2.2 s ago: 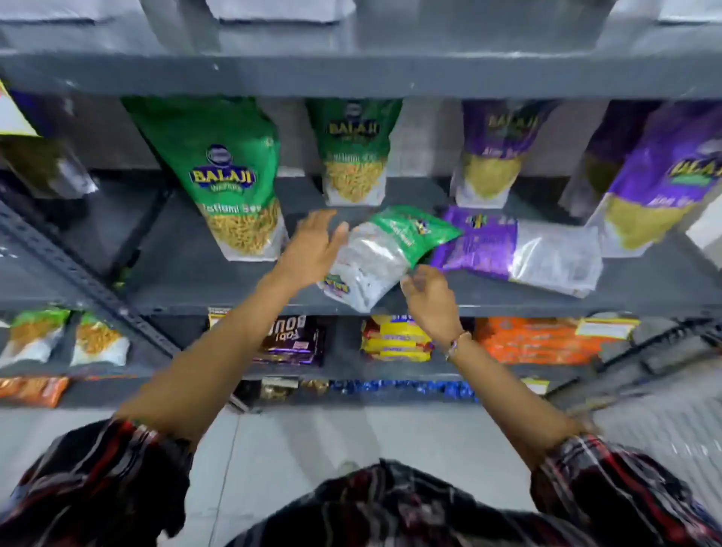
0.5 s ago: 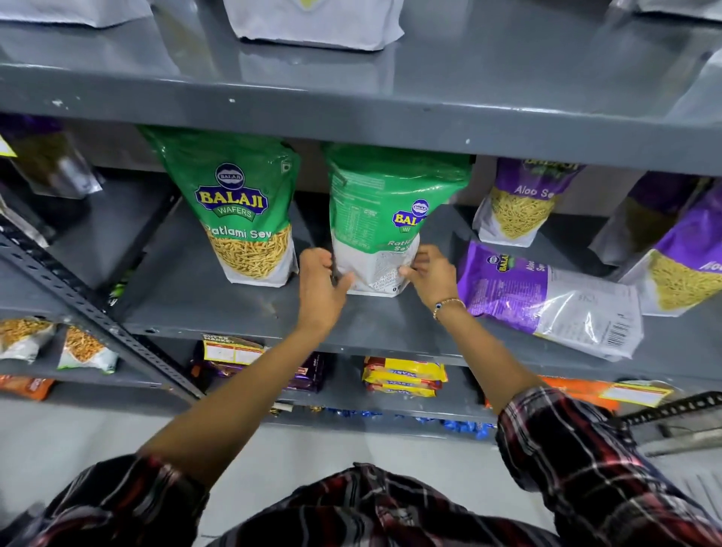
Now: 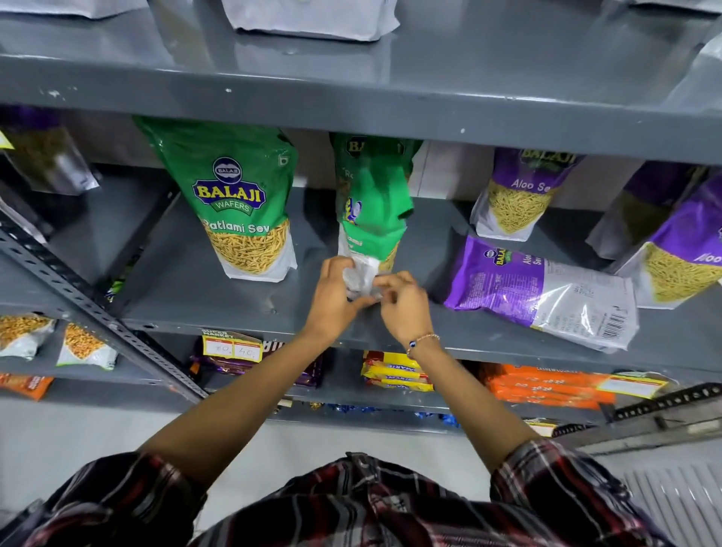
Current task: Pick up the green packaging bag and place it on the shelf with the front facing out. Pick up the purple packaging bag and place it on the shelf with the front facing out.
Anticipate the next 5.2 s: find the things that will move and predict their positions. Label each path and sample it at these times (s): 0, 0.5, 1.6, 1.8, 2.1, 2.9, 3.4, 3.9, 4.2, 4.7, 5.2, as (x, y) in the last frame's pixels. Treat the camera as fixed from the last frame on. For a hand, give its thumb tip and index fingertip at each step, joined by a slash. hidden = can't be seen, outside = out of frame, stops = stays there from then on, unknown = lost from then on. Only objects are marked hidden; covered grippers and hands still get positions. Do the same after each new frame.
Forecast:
purple Balaji Aloo Sev bag: (541, 293) (541, 293) (541, 293) (541, 293) (543, 294) (559, 227) (568, 228) (567, 232) (549, 228) (563, 228) (576, 271)
left hand: (376, 298)/(356, 269) (329, 262)/(336, 253) (477, 336)/(475, 340) (535, 327)/(525, 338) (527, 305)/(518, 304) (516, 230)/(507, 226) (554, 296)/(553, 275) (522, 272)/(503, 260) (497, 253)/(492, 234) (525, 294)/(494, 242) (523, 332)/(494, 282)
right hand: (389, 294)/(375, 284) (394, 273)/(412, 228) (568, 252)/(561, 248) (585, 261)/(586, 272) (572, 274)/(606, 292) (555, 266)/(564, 246) (556, 287)/(566, 271) (529, 302)/(529, 296) (544, 284)/(569, 252) (539, 295)/(554, 263) (549, 340)/(562, 305)

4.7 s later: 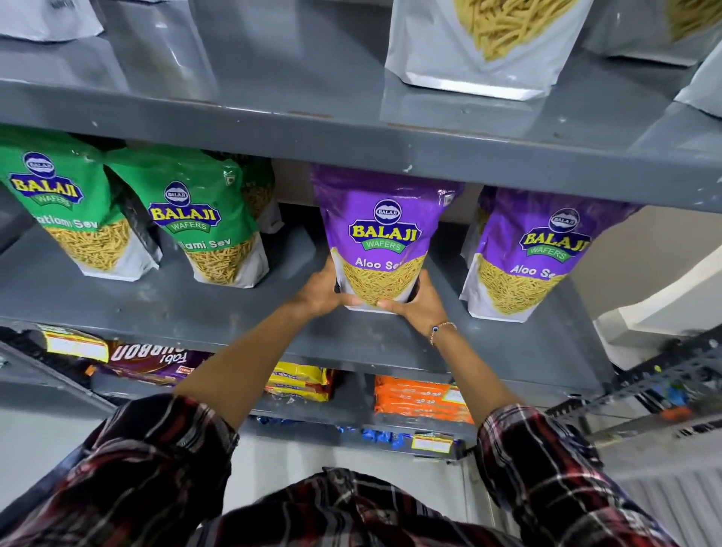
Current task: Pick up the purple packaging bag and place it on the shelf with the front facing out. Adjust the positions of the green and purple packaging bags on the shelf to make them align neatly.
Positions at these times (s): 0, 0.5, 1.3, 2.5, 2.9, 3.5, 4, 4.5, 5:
green Balaji Ratlami Sev bag: (194, 217) (194, 217) (194, 217) (194, 217) (194, 217) (194, 217) (194, 217) (189, 237) (167, 277)
purple Balaji Aloo Sev bag: (381, 237) (379, 276) (370, 289) stops
purple Balaji Aloo Sev bag: (539, 250) (539, 250) (539, 250) (560, 293) (574, 312) (471, 350) stops
left hand: (365, 302)/(348, 252) (355, 339)/(339, 290) (402, 382)/(397, 383) (505, 343)/(480, 314) (512, 359)/(491, 324) (308, 371)/(306, 368) (186, 290)/(164, 258) (189, 286)/(184, 267) (170, 323)/(166, 298)
right hand: (376, 303)/(401, 273) (376, 348)/(401, 314) (462, 359)/(473, 344) (546, 355)/(558, 328) (554, 374)/(570, 346) (331, 386)/(335, 388) (232, 281)/(261, 260) (219, 292)/(251, 269) (202, 329)/(242, 302)

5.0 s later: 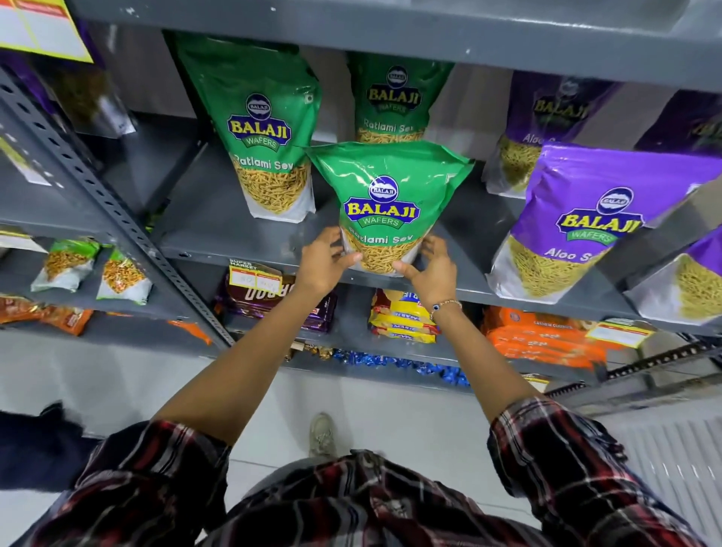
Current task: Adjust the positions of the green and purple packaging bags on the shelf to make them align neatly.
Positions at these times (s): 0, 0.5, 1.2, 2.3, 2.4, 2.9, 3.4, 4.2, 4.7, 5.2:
green Balaji Ratlami Sev bag: (258, 132) (258, 132) (258, 142) (239, 173) (234, 173) (231, 176) (234, 173) (216, 183) stops
left hand: (360, 255)/(349, 233) (301, 239)/(288, 224) (240, 201)/(230, 183) (213, 235)/(201, 211) (218, 247)/(200, 207) (234, 252)/(220, 219) (236, 252)/(221, 221) (377, 272)/(356, 226) (367, 271)/(333, 234) (555, 302)/(510, 240)
right hand: (391, 261)/(418, 239) (350, 276)/(352, 278) (267, 207)/(292, 189) (240, 242)/(268, 223) (233, 252)/(257, 230) (238, 92)/(237, 88) (162, 78)/(172, 76) (370, 140)/(375, 131) (415, 112)/(424, 108) (662, 191)/(664, 158)

